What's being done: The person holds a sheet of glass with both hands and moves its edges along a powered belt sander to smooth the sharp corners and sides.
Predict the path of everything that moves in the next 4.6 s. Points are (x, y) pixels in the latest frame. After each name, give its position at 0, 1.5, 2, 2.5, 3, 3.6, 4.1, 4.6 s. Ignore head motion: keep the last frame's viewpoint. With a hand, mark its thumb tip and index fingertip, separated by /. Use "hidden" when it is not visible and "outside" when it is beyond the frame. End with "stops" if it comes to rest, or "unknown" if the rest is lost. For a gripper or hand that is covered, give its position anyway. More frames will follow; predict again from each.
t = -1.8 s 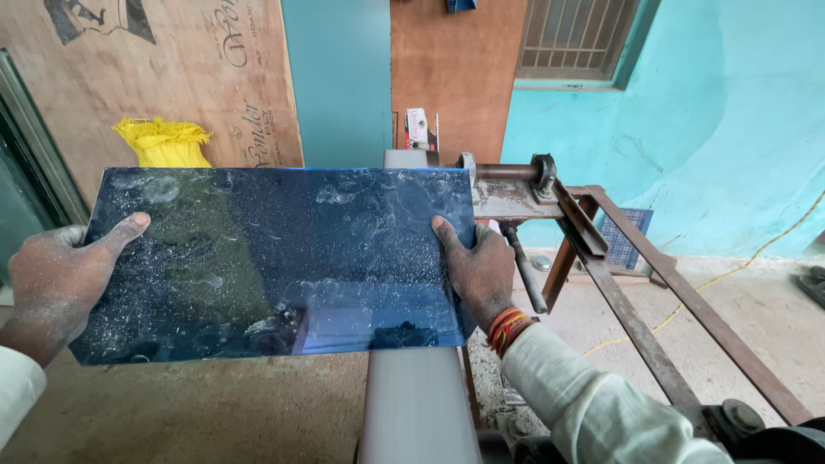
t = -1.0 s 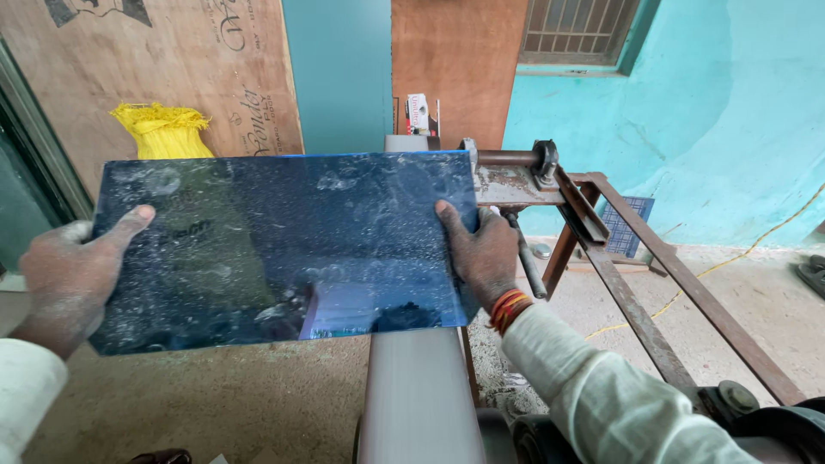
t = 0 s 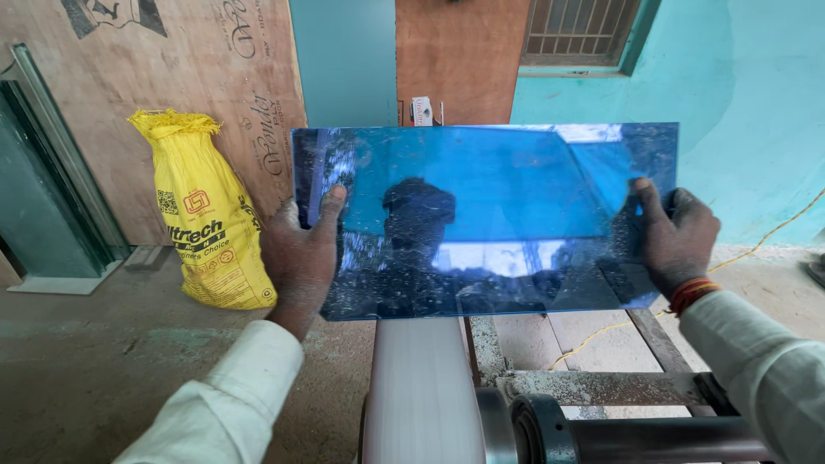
blue-tinted reflective glass sheet: (485, 220) (263, 236) (369, 253) (517, 246) (574, 255) (428, 153) (314, 196) (255, 259)
left hand: (341, 189)/(322, 210) (68, 202)/(68, 221) (233, 219)/(231, 236) (373, 207)/(352, 230) (410, 189)/(411, 208) (211, 99)/(169, 117) (86, 113)/(96, 151) (100, 241)/(95, 275)
right hand: (638, 181)/(661, 225) (445, 192)/(452, 211) (507, 215)/(525, 244) (661, 212)/(671, 255) (741, 229)/(741, 248) (658, 189)/(644, 209) (531, 185)/(520, 202) (437, 211)/(438, 237)

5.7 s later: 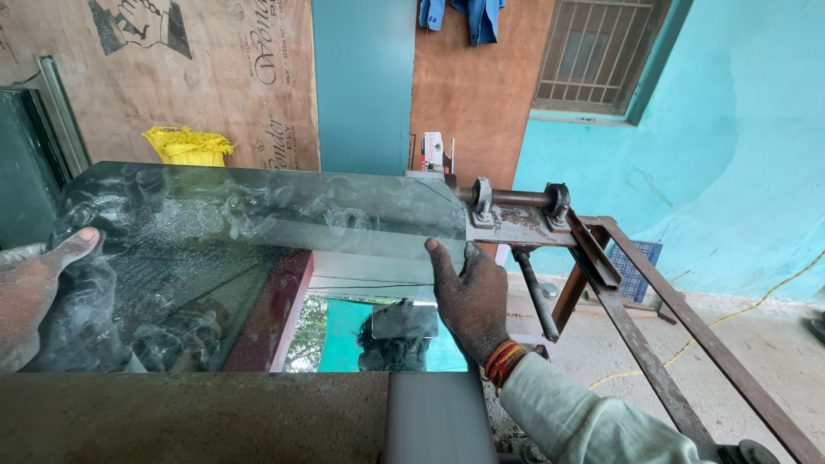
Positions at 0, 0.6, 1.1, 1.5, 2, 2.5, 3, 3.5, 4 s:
blue-tinted reflective glass sheet: (255, 271) (316, 270) (408, 270) (491, 282) (548, 279) (563, 277) (448, 271) (250, 293) (343, 277)
left hand: (89, 238)/(88, 269) (159, 242)/(155, 264) (252, 236)/(253, 243) (348, 245)/(343, 255) (411, 244)/(396, 252) (420, 246)/(423, 256) (272, 262)/(278, 269) (15, 304)/(16, 317) (157, 247)/(166, 273)
right hand: (429, 243)/(451, 278) (483, 250)/(493, 274) (568, 261)/(581, 296) (644, 270)/(654, 308) (701, 257)/(709, 293) (726, 257)/(737, 306) (629, 240)/(629, 273) (454, 243)/(455, 278) (528, 255)/(512, 281)

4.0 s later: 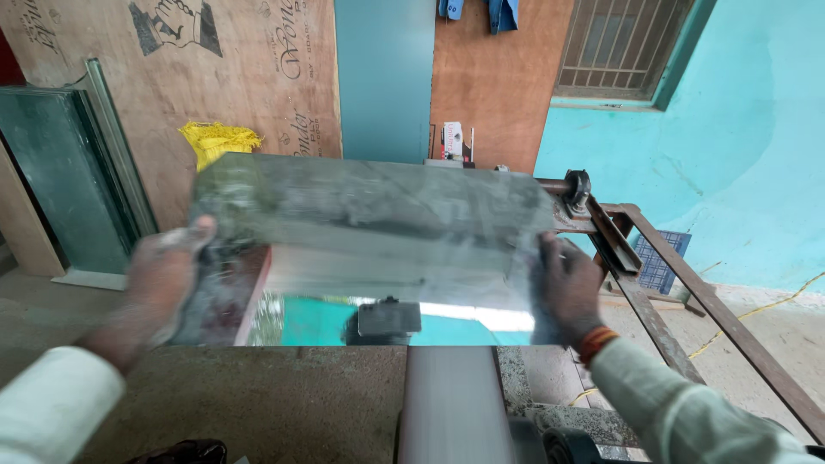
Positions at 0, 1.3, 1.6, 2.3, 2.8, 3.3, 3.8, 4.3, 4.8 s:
blue-tinted reflective glass sheet: (370, 253) (536, 244) (388, 244) (231, 284) (426, 273) (601, 267) (591, 266) (546, 210) (526, 130)
left hand: (204, 221)/(211, 246) (347, 216)/(346, 263) (180, 230)/(200, 284) outside/(24, 338) (270, 242)/(262, 267) (424, 230)/(417, 260) (424, 232)/(428, 234) (359, 182)/(390, 194) (409, 194)/(362, 200)
right hand: (548, 235)/(532, 261) (757, 234)/(738, 262) (598, 220)/(583, 232) (438, 222)/(435, 259) (589, 251)/(592, 289) outside/(804, 299) (757, 219)/(795, 213) (631, 228)/(634, 210) (657, 62)/(628, 79)

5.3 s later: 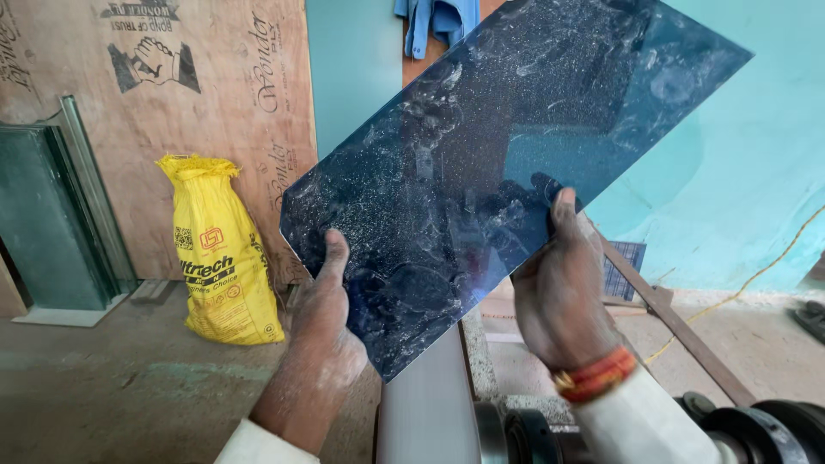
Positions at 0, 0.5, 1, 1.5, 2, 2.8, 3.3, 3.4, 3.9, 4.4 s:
blue-tinted reflective glass sheet: (496, 168) (491, 194) (473, 202) (446, 233) (310, 279) (275, 265) (267, 263) (271, 263) (317, 267) (391, 268)
left hand: (335, 229)/(360, 230) (315, 255)/(344, 269) (310, 258)/(327, 270) (281, 231)/(304, 261) (183, 238)/(166, 271) (134, 220)/(140, 255) (125, 216)/(127, 253) (128, 216)/(127, 254) (192, 225)/(166, 261) (265, 226)/(257, 255)
right hand: (572, 208)/(538, 207) (475, 337)/(519, 255) (641, 199)/(600, 205) (615, 231)/(604, 226) (452, 264)/(458, 274) (423, 247)/(422, 263) (422, 246)/(421, 268) (425, 246)/(424, 267) (463, 255)/(462, 282) (532, 263)/(526, 289)

